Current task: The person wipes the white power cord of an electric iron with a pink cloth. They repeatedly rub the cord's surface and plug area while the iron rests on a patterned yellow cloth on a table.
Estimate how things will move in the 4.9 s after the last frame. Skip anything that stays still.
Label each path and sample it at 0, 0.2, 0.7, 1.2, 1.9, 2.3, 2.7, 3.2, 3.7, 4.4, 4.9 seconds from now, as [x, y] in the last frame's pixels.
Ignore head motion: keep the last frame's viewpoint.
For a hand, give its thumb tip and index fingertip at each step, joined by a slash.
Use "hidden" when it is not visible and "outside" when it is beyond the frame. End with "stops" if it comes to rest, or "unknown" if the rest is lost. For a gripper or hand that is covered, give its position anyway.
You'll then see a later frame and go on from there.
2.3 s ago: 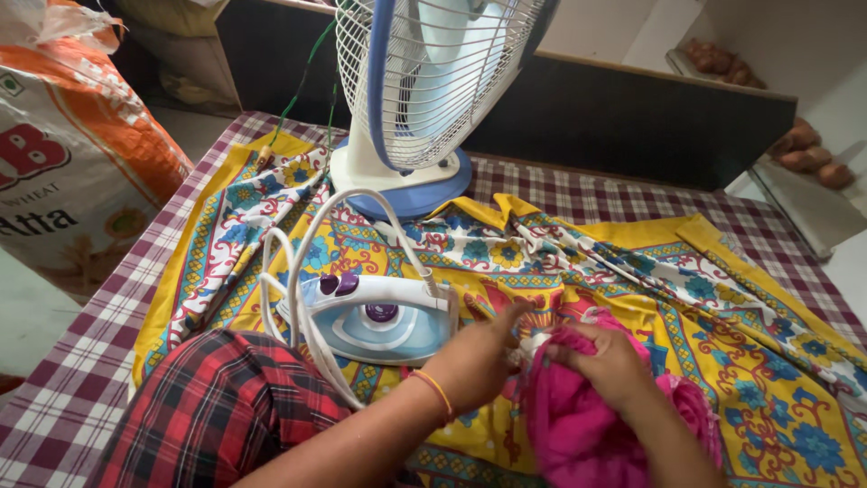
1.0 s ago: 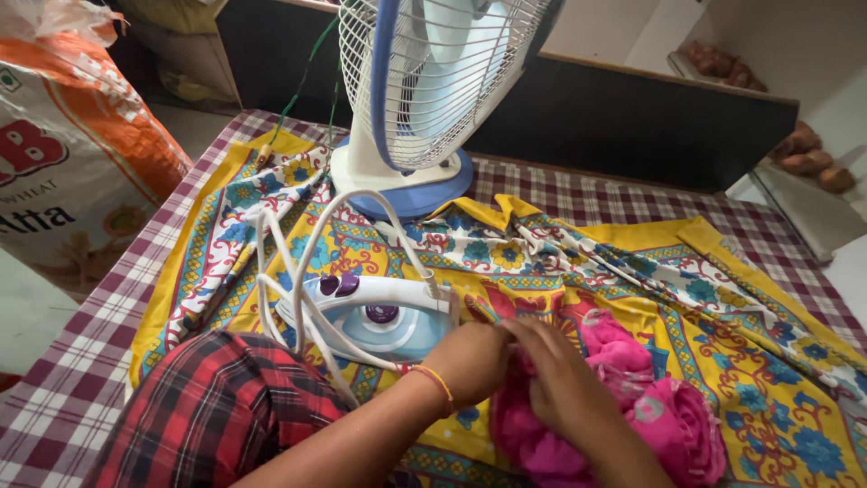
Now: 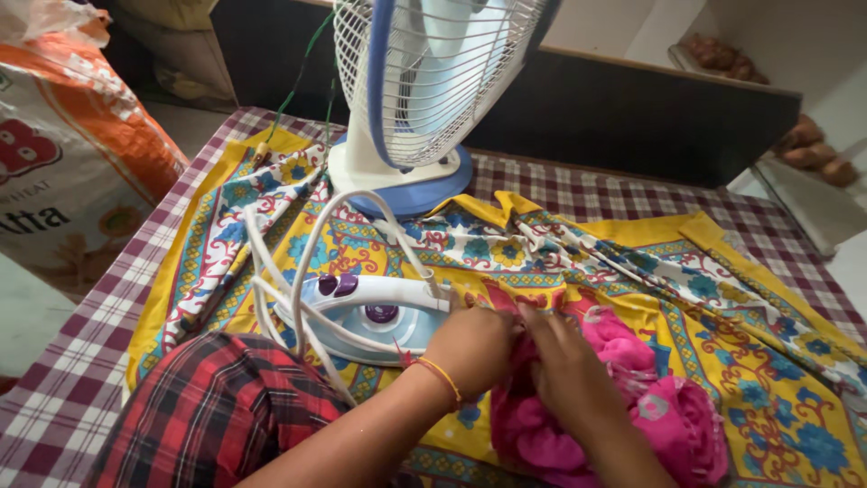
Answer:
pink cloth: [629, 400] [628, 397] [567, 420] [565, 410] [637, 401] [599, 382] [570, 409] [580, 400] [566, 394] [569, 409] [577, 394]
white iron plug with power cord: [518, 328] [518, 327] [521, 321] [526, 317] [522, 329] [533, 305] [518, 307] [535, 315] [529, 306] [565, 340] [544, 301]
left hand: [511, 352]/[508, 343] [512, 339]/[502, 341] [505, 310]/[492, 315] [511, 315]/[492, 329] [509, 334]/[505, 332] [509, 313]/[496, 321] [514, 310]/[501, 325] [516, 302]/[510, 319] [515, 302]/[507, 325] [560, 360]/[543, 365] [520, 315]/[509, 336]
right hand: [538, 365]/[525, 308] [529, 369]/[532, 321] [556, 354]/[545, 314] [565, 351]/[550, 315] [551, 357]/[544, 342] [619, 319]/[636, 278] [533, 340]/[545, 301] [573, 343]/[563, 299] [548, 336]/[542, 284] [592, 317]/[587, 310] [618, 313]/[615, 302]

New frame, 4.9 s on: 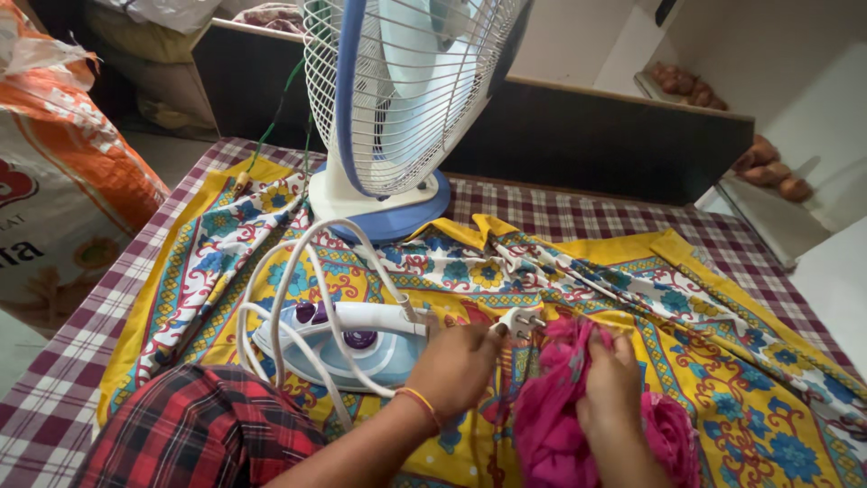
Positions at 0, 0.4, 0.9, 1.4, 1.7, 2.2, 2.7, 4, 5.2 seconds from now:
pink cloth: [558, 413] [541, 418] [544, 421] [535, 431] [530, 432] [555, 407] [531, 413] [544, 419] [539, 421]
white iron plug with power cord: [520, 321] [512, 328] [514, 337] [512, 339] [518, 340] [493, 333] [495, 334] [508, 340] [506, 334]
left hand: [497, 335]/[488, 357] [498, 360]/[502, 359] [485, 371]/[494, 354] [508, 343]/[498, 365] [507, 346]/[491, 374] [492, 342]/[480, 365] [499, 345]/[486, 375] [512, 347]/[501, 344] [485, 318]/[488, 365]
right hand: [594, 331]/[592, 320] [531, 344]/[529, 305] [546, 363]/[534, 332] [544, 347]/[543, 326] [553, 349]/[546, 326] [576, 334]/[595, 322] [542, 341]/[555, 324] [535, 351]/[542, 330] [533, 338]/[544, 322]

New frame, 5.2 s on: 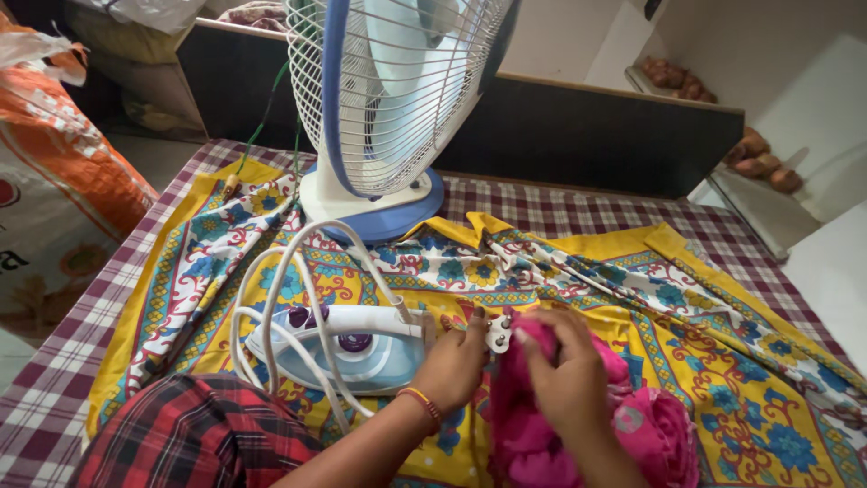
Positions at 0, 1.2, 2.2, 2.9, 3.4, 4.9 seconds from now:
pink cloth: [531, 420] [523, 422] [523, 428] [524, 433] [523, 436] [546, 412]
white iron plug with power cord: [497, 333] [493, 325] [498, 346] [499, 350] [498, 358] [513, 342]
left hand: [476, 318]/[480, 366] [476, 340]/[478, 330] [484, 362]/[483, 328] [483, 350]/[478, 350] [483, 350]/[479, 353] [495, 328]/[482, 374]
right hand: [524, 337]/[534, 320] [509, 351]/[518, 331] [519, 351]/[524, 333] [513, 360]/[520, 345] [507, 364]/[511, 350] [575, 329]/[571, 316]

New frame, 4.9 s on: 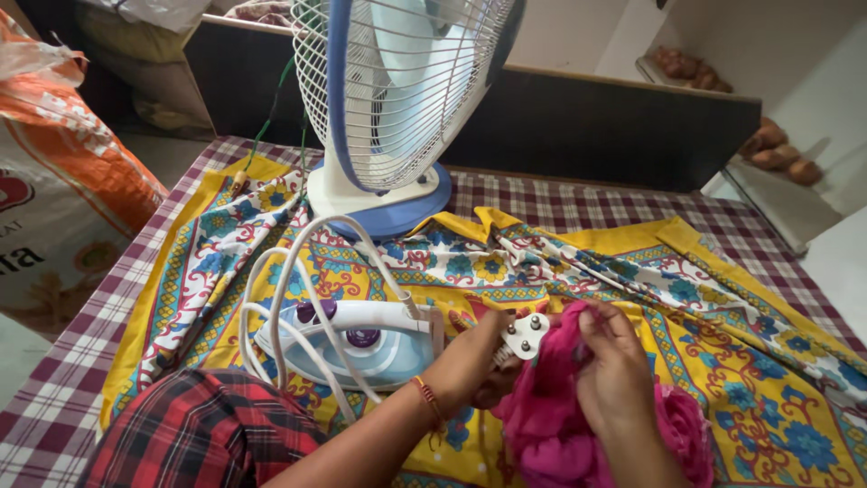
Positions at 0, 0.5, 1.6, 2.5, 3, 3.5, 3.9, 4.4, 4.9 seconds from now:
pink cloth: [558, 407] [551, 404] [614, 396] [605, 397] [607, 398] [607, 400] [606, 399] [610, 399] [545, 402]
white iron plug with power cord: [524, 336] [525, 327] [479, 323] [475, 339] [485, 344] [487, 344] [486, 347] [489, 343] [481, 324]
left hand: [506, 321]/[493, 368] [509, 308]/[514, 362] [466, 312]/[483, 309] [462, 318]/[466, 314] [470, 323]/[493, 332] [473, 324]/[497, 337] [469, 326]/[487, 330] [472, 325]/[493, 332] [462, 292]/[489, 305]
right hand: [588, 322]/[584, 309] [578, 314]/[576, 306] [514, 333]/[514, 324] [491, 360]/[492, 343] [494, 358]/[504, 338] [497, 363]/[504, 341] [499, 360]/[506, 341] [497, 360]/[506, 342] [545, 336]/[543, 321]

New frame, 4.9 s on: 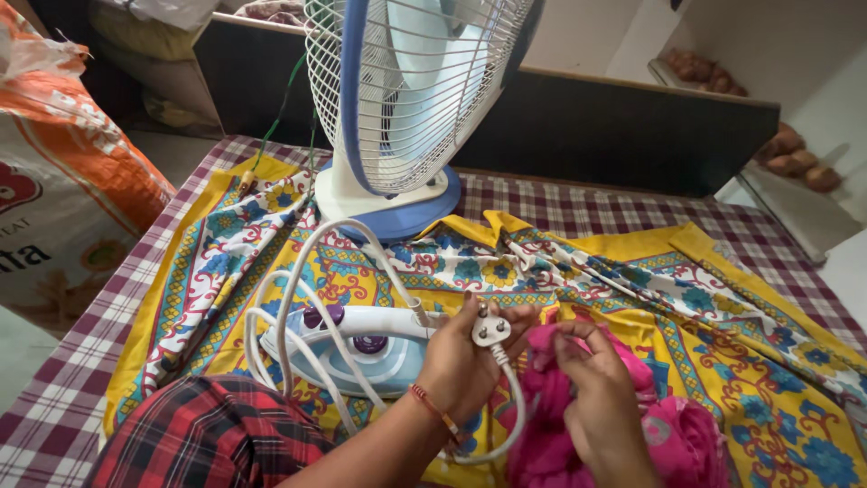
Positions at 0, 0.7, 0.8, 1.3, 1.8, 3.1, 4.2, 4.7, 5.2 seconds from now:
pink cloth: [555, 413] [545, 408] [546, 408] [623, 408] [630, 408] [577, 406] [554, 433] [560, 442] [647, 423]
white iron plug with power cord: [490, 331] [494, 326] [494, 326] [506, 336] [504, 336] [528, 337] [520, 360] [519, 366] [510, 370]
left hand: [471, 298]/[499, 312] [473, 290]/[500, 308] [473, 289]/[500, 307] [492, 301]/[534, 313] [489, 297]/[518, 317] [515, 331]/[513, 359] [524, 356]/[520, 365] [518, 365]/[509, 375] [509, 351]/[505, 368]
right hand: [556, 345]/[554, 329] [558, 362]/[550, 324] [555, 358]/[546, 324] [503, 352]/[502, 333] [539, 351]/[525, 338] [569, 329]/[571, 309] [549, 354]/[542, 346] [554, 364]/[537, 355] [547, 370]/[535, 358]

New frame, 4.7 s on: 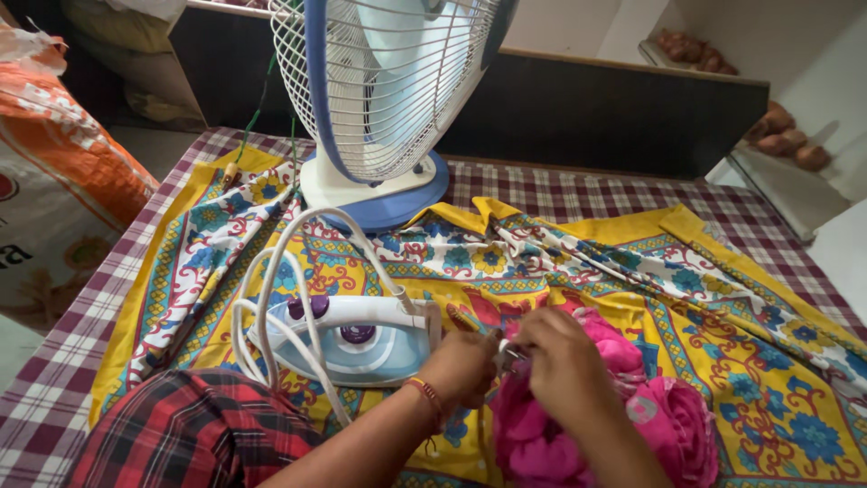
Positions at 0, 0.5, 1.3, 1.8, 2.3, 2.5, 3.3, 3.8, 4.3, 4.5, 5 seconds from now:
pink cloth: [542, 427] [626, 404] [628, 406] [628, 404] [552, 405] [552, 399] [535, 394] [611, 374] [607, 376] [526, 397] [606, 377]
white iron plug with power cord: [505, 354] [494, 357] [494, 358] [491, 352] [527, 327] [527, 329] [511, 313] [502, 330] [499, 331] [507, 333] [497, 325]
left hand: [504, 353]/[496, 363] [493, 339]/[489, 356] [493, 334]/[484, 356] [489, 339]/[485, 354] [511, 325]/[482, 347] [514, 323]/[501, 344] [491, 297]/[496, 323] [484, 311]/[488, 340] [484, 315]/[492, 341] [486, 315]/[487, 345] [477, 310]/[486, 336]
right hand: [536, 349]/[519, 341] [528, 356]/[516, 345] [533, 356]/[520, 345] [534, 359]/[520, 348] [552, 323]/[551, 310] [564, 327]/[557, 298] [531, 319]/[539, 295] [515, 338]/[526, 322] [517, 336]/[528, 324] [518, 337]/[530, 325] [508, 352]/[515, 335]

